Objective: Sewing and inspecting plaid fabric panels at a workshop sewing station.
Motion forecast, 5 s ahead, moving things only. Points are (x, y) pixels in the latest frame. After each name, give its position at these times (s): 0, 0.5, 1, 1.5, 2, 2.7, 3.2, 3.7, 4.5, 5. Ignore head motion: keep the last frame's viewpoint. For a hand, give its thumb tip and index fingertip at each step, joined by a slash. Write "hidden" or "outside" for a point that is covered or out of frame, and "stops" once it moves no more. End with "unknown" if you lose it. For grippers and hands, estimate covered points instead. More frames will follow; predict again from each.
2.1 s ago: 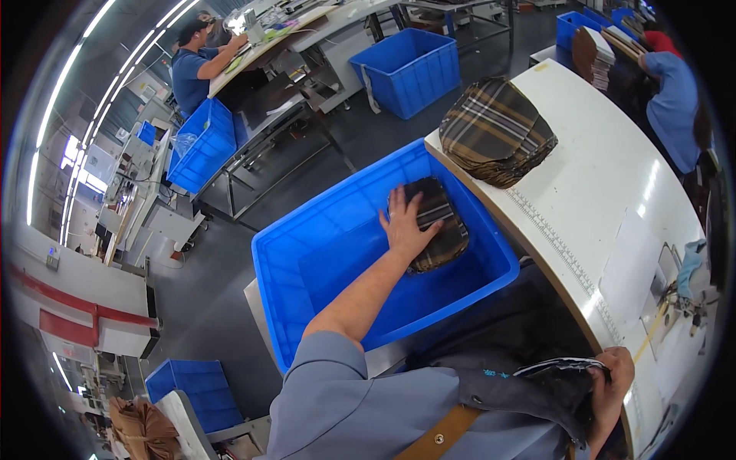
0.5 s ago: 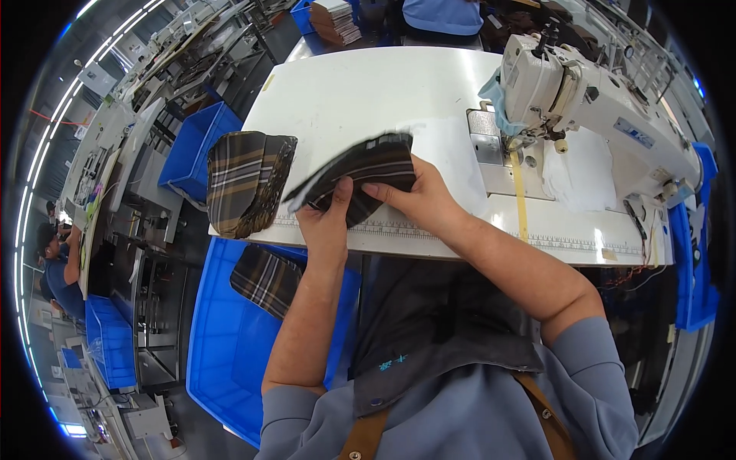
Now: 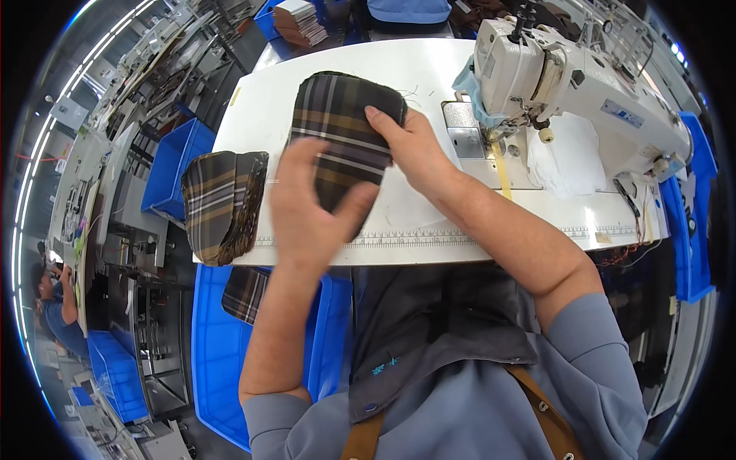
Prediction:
small bundle of plaid fabric panels: (343, 132) (261, 80) (240, 113) (237, 115) (245, 112) stops
white lining piece: (409, 198) (409, 198) (409, 198) (409, 198) (439, 221) (432, 232) (444, 233) (460, 238) (511, 196) hidden
plaid fabric panel: hidden hidden hidden hidden hidden (215, 193) (218, 186) (391, 194) (471, 247) (474, 246)
left hand: (358, 182)/(314, 139) (260, 98)/(264, 82) (258, 106)/(248, 102) (297, 88)/(280, 79) (412, 191)/(388, 150) (230, 207)/(221, 204) (225, 207)/(218, 200) (400, 241)/(397, 240) (472, 200)/(458, 200) (470, 203)/(454, 194)
right hand: (368, 110)/(355, 116) (420, 171)/(407, 162) (408, 232)/(399, 217) (409, 222)/(404, 211) (435, 169)/(440, 132) (454, 189)/(452, 158) (469, 195)/(464, 180) (460, 198)/(462, 192) (489, 225)/(494, 217) (488, 226)/(491, 225)

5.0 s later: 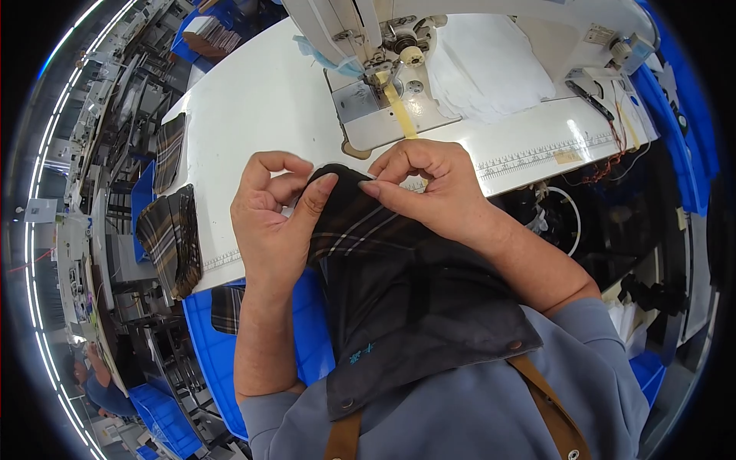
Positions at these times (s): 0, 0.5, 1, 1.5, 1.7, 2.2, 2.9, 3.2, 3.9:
plaid fabric panel: (359, 221) (354, 218) (367, 203) (364, 185) (357, 178) (355, 173) (358, 143) stops
left hand: (332, 177)/(314, 174) (328, 173)/(326, 170) (342, 143)/(343, 147) (366, 107)/(350, 102) (361, 96)/(351, 84) (362, 92)/(354, 72) (396, 199)/(396, 180) (392, 195)/(395, 185) (399, 205)/(401, 197)
right hand: (371, 192)/(381, 188) (367, 188)/(380, 188) (376, 170)/(389, 163) (400, 133)/(386, 128) (400, 126)/(385, 121) (403, 123)/(385, 116) (437, 191)/(434, 172) (432, 216)/(428, 193) (432, 222)/(431, 210)

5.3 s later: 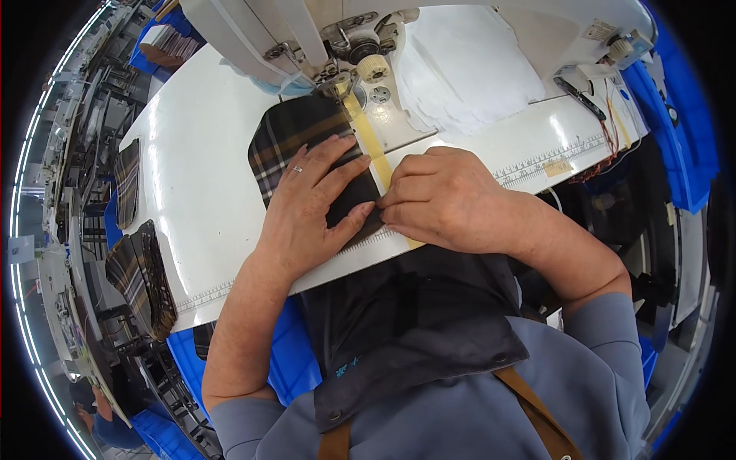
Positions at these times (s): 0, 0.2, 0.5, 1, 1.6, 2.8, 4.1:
plaid fabric panel: (311, 163) (306, 153) (290, 126) (262, 107) (280, 152) (261, 140) (307, 165)
left hand: (361, 206)/(364, 159) (357, 200)/(359, 154) (344, 176)/(351, 156) (326, 129)/(332, 114) (342, 151)/(331, 120) (321, 132)/(332, 109) (357, 229)/(363, 202)
right hand: (403, 227)/(404, 217) (394, 206)/(394, 196) (382, 162)/(378, 155) (365, 134)/(356, 119) (367, 132)/(360, 119) (368, 134)/(358, 118) (362, 159)/(349, 121)

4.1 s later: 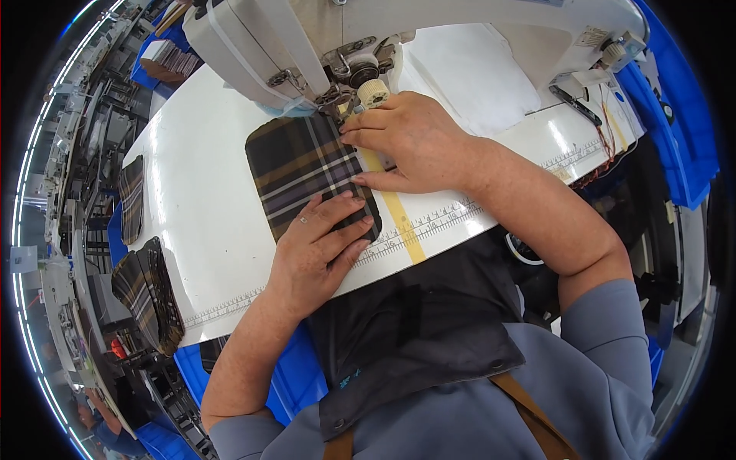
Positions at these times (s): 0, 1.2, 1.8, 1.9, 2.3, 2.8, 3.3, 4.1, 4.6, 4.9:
plaid fabric panel: (311, 184) (259, 136) (287, 182) (287, 178) (279, 169) (256, 148) (246, 148) (192, 120) stops
white lining piece: hidden hidden hidden hidden hidden hidden (470, 69) (448, 94) (404, 215) (355, 256)
left hand: (361, 246)/(366, 220) (328, 149)/(335, 130) (354, 185)/(340, 140) (353, 194)/(340, 147) (332, 185)/(346, 164) (320, 143)/(328, 125) (317, 137)/(292, 109) (223, 134)/(211, 114) (386, 183)/(379, 143) (316, 223)/(308, 180)
right hand: (364, 177)/(351, 140) (368, 159)/(364, 140) (370, 157)/(360, 136) (370, 158)/(360, 137) (370, 155)/(357, 136) (369, 155)/(361, 137) (416, 106)/(423, 94) (444, 68)/(453, 66) (413, 267)/(424, 252) (380, 201)/(390, 166)

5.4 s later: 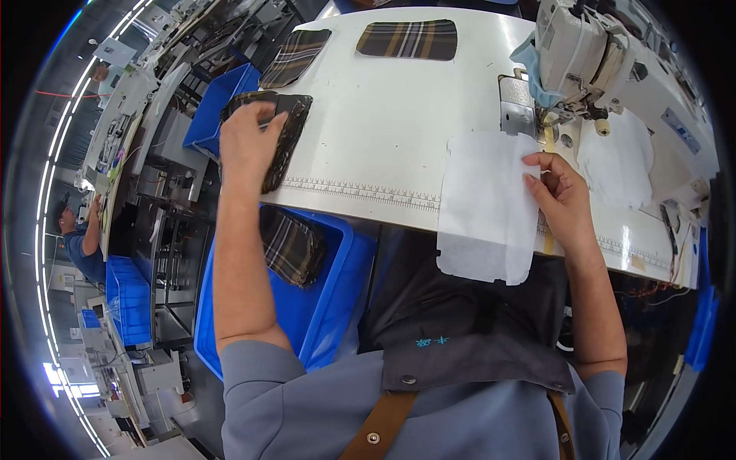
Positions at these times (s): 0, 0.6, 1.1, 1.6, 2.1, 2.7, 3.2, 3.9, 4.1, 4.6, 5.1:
white lining piece: (489, 207) (489, 209) (510, 249) (546, 262) (523, 165) (537, 177) (535, 217) (530, 256) (532, 237) hidden hidden
plaid fabric panel: (258, 121) (254, 120) (479, 188) (496, 231) (502, 229) (508, 220) (502, 217) (489, 201) (489, 192) (491, 179) (485, 183)
left hand: (287, 119)/(274, 111) (259, 138)/(252, 137) (490, 218)/(481, 210) (509, 177)/(503, 155) (509, 174)/(502, 165) (506, 165)/(494, 161) (505, 163)/(499, 152) (511, 133)/(505, 128) (517, 127)/(509, 116) (522, 122)/(523, 99) (519, 122)/(516, 100)
right hand: (528, 179)/(525, 165) (528, 183)/(526, 170) (521, 181)/(522, 177) (523, 194)/(524, 189) (521, 198)/(524, 193) (521, 194)/(529, 200) (518, 192)/(528, 200) (537, 177)/(532, 164) (540, 169)/(538, 162) (544, 162)/(534, 145) (542, 164)/(533, 148)

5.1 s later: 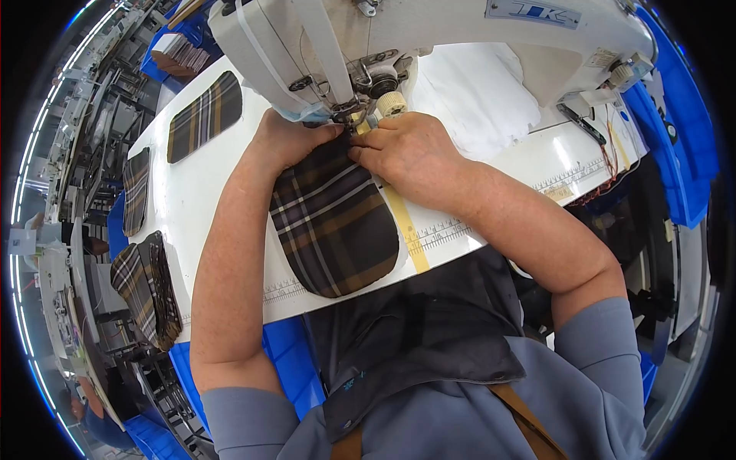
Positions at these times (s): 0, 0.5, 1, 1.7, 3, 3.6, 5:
plaid fabric panel: (333, 221) (336, 214) (337, 206) (331, 196) (329, 190) (316, 173) (286, 178)
left hand: (337, 131)/(327, 106) (341, 127)/(336, 99) (320, 147)/(305, 125) (372, 244)/(373, 234) (372, 254)/(370, 243) (364, 219)/(366, 176) (358, 185)/(347, 143)
right hand: (379, 164)/(360, 153) (376, 159)/(368, 154) (376, 162)/(373, 154) (415, 267)/(413, 251) (412, 249)/(402, 239) (403, 233)/(400, 219) (379, 157)/(371, 144)

